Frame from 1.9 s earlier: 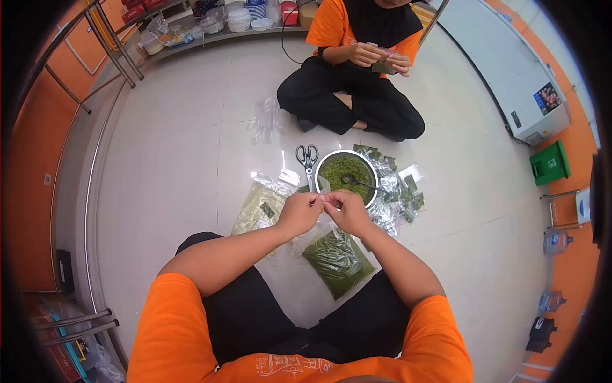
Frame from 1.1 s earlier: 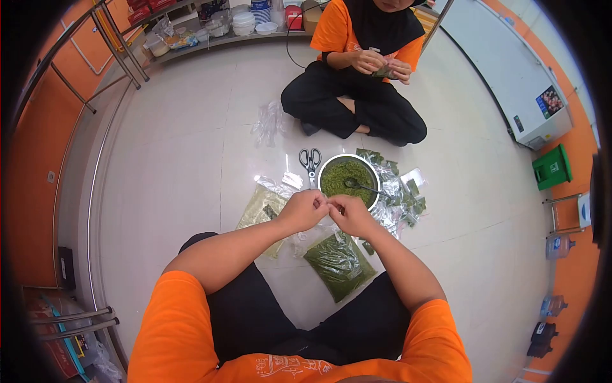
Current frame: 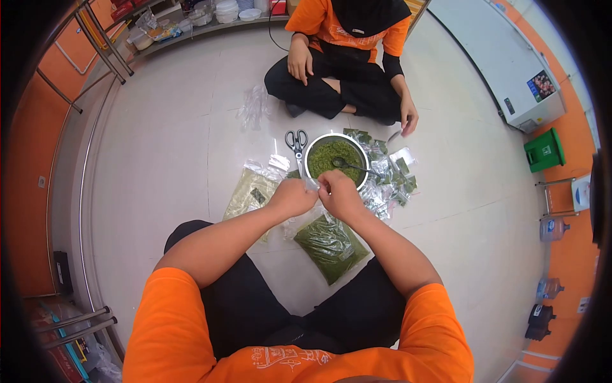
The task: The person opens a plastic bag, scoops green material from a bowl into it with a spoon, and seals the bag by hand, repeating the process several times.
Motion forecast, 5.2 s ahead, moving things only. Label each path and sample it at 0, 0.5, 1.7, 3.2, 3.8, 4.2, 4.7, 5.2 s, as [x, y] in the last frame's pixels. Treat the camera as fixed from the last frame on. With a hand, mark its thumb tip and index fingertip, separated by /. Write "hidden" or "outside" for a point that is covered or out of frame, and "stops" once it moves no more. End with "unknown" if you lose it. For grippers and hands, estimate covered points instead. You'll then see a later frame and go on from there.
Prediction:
black long-handled spoon: [355, 168] hidden [349, 161] [347, 165] [358, 152] [376, 156] [376, 158] [363, 156]
small clear plastic bag: [313, 185] [320, 180] [290, 195] [282, 153] [296, 158] [340, 156] [343, 153] [343, 148]
left hand: [313, 196]/[302, 194] [321, 195]/[318, 167] [290, 204]/[282, 191] [283, 162]/[271, 155] [299, 168]/[290, 157] [339, 166]/[333, 152] [345, 160]/[336, 147] [350, 155]/[341, 142]
right hand: [324, 187]/[323, 181] [327, 182]/[331, 180] [370, 158]/[370, 160] [369, 165]/[361, 167] [383, 160]/[374, 160] [404, 166]/[394, 165] [402, 165]/[392, 164] [381, 170]/[379, 165]

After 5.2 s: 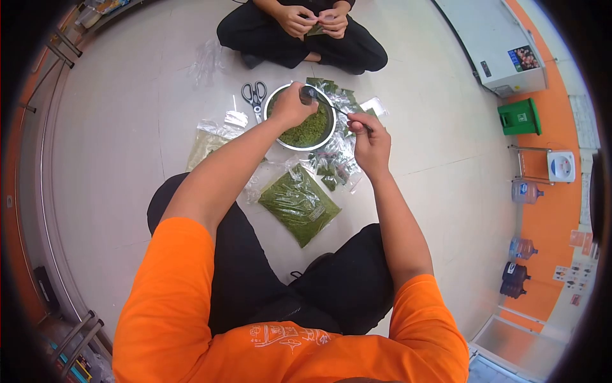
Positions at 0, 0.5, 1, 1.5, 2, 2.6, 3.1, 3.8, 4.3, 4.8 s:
black long-handled spoon: [332, 105] [340, 106] [315, 120] stops
small clear plastic bag: [307, 98] [288, 110] [262, 152] [264, 152] [264, 152] [264, 152] hidden hidden hidden hidden
small clear plastic bag: hidden hidden hidden hidden hidden hidden hidden [244, 144] [277, 122] [270, 131]
left hand: [316, 105]/[305, 91] [293, 113]/[279, 107] [261, 142]/[248, 131] [233, 122]/[229, 110] [232, 121]/[231, 116] [220, 141]/[225, 133] [230, 152]/[210, 148] [232, 147]/[237, 142] [246, 139]/[240, 125] [267, 129]/[263, 130]
right hand: [354, 121]/[351, 116] [362, 110]/[356, 109] [336, 131]/[335, 131] [351, 134]/[353, 136] [332, 134]/[330, 130] [296, 122]/[293, 119] [255, 163]/[257, 155] [250, 146]/[248, 146] [276, 126]/[274, 127] [270, 139]/[275, 138]

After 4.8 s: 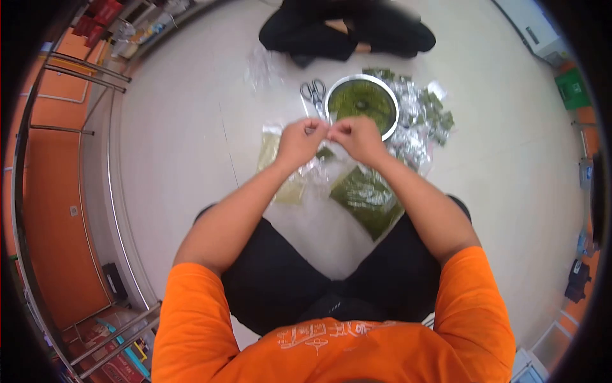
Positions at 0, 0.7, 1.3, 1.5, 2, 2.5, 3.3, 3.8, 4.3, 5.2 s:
small clear plastic bag: [329, 127] [330, 134] [331, 133] [331, 140] [327, 138] [328, 140] [323, 137] [314, 142] [315, 143] [315, 135]
left hand: [325, 126]/[322, 127] [327, 134]/[324, 133] [327, 134]/[321, 134] [327, 145]/[318, 136] [330, 147]/[318, 131] [324, 148]/[318, 135] [328, 144]/[318, 129] [316, 152]/[307, 133] [319, 154]/[310, 134] [318, 145]/[309, 129]
right hand: [329, 135]/[334, 133] [332, 140]/[340, 147] [334, 138]/[335, 131] [336, 139]/[338, 133] [336, 152]/[329, 152] [334, 143]/[339, 140] [389, 114]/[402, 108] [389, 108]/[392, 108] [378, 106]/[374, 109] [377, 140]/[387, 136]

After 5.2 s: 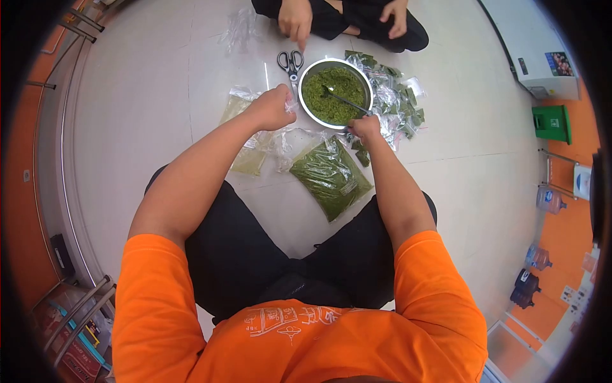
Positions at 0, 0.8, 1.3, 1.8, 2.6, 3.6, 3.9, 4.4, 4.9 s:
black long-handled spoon: [346, 101] [314, 110] [318, 112] [319, 113] [350, 97] [351, 88] [349, 87] [366, 73] [361, 83]
metal bowl of green paste: [336, 94] [319, 114] stops
small clear plastic bag: [290, 104] [282, 101] [286, 100] [285, 99] [299, 96] [320, 88] [318, 84] [319, 87] [269, 89]
left hand: [291, 115]/[284, 97] [281, 110]/[272, 93] [285, 111]/[276, 91] [284, 110]/[276, 92] [299, 107]/[293, 89] [328, 95]/[318, 77] [326, 93]/[317, 76] [325, 94]/[319, 75] [277, 86]/[267, 74]
right hand: [347, 121]/[358, 119] [320, 105]/[320, 108] [329, 102]/[324, 108] [332, 102]/[326, 109] [377, 94]/[366, 95] [360, 98]/[355, 94] [360, 99]/[355, 93] [367, 95]/[362, 90] [380, 79]/[372, 78]

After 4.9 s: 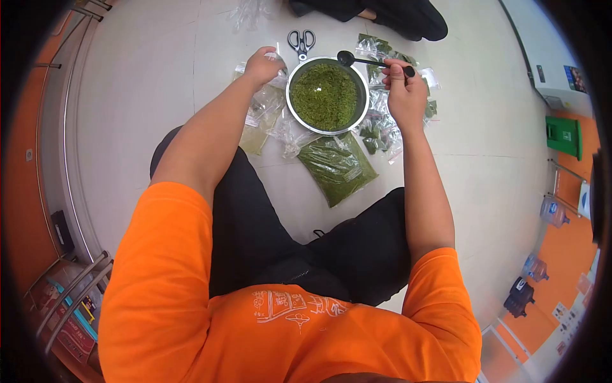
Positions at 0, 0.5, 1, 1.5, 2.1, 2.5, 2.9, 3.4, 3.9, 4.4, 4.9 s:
black long-handled spoon: [371, 62] [368, 86] [346, 85] [346, 85] [346, 85] [346, 85] [346, 85] [343, 87] [342, 88] [342, 89] [321, 79]
small clear plastic bag: hidden hidden hidden [279, 85] [311, 76] [314, 76] [319, 73] [318, 76] [319, 84] [287, 73] [288, 69]
left hand: [284, 64]/[275, 52] [254, 109]/[245, 98] [250, 105]/[250, 105] [273, 86]/[277, 84] [303, 68]/[291, 59] [315, 71]/[313, 73] [314, 80]/[308, 78] [316, 85]/[307, 78] [324, 94]/[321, 73] [290, 79]/[280, 67] [289, 79]/[279, 66]
right hand: [394, 63]/[385, 62] [384, 80]/[377, 83] [382, 78]/[394, 76] [294, 86]/[291, 85] [314, 81]/[316, 82] [318, 79]/[321, 82] [319, 84]/[327, 86] [325, 84]/[327, 79] [321, 79]/[327, 80] [369, 85]/[379, 81] [342, 68]/[345, 75]

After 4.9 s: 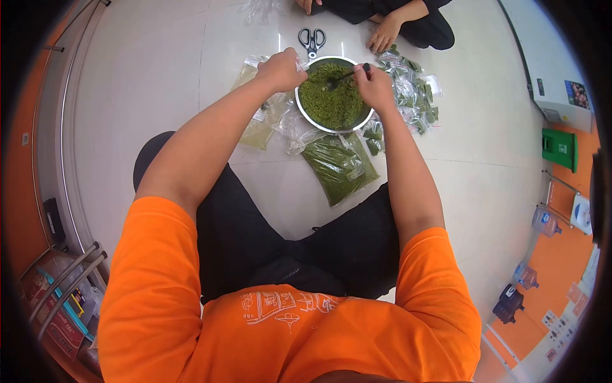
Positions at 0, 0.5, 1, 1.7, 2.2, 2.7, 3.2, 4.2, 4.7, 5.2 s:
black long-handled spoon: [346, 76] [341, 79] [340, 87] [390, 76] [384, 70] [382, 71] [393, 67] [359, 91] stops
small clear plastic bag: [301, 65] [302, 66] [305, 70] [336, 79] [342, 70] [342, 66] [313, 75] [284, 68] stops
small clear plastic bag: hidden hidden hidden hidden hidden hidden hidden hidden [303, 99] [334, 71]
left hand: [302, 75]/[292, 61] [302, 76]/[292, 62] [304, 79]/[294, 64] [338, 89]/[329, 71] [349, 81]/[335, 60] [352, 77]/[341, 60] [327, 70]/[321, 60] [263, 104]/[259, 101] [295, 95]/[295, 90] [333, 79]/[325, 78]
right hand: [355, 68]/[357, 76] [346, 82]/[344, 79] [353, 78]/[347, 83] [414, 76]/[404, 75] [396, 73]/[389, 71] [392, 79]/[388, 72] [414, 69]/[406, 65] [397, 92]/[412, 94] [310, 101]/[309, 100] [335, 81]/[337, 80]

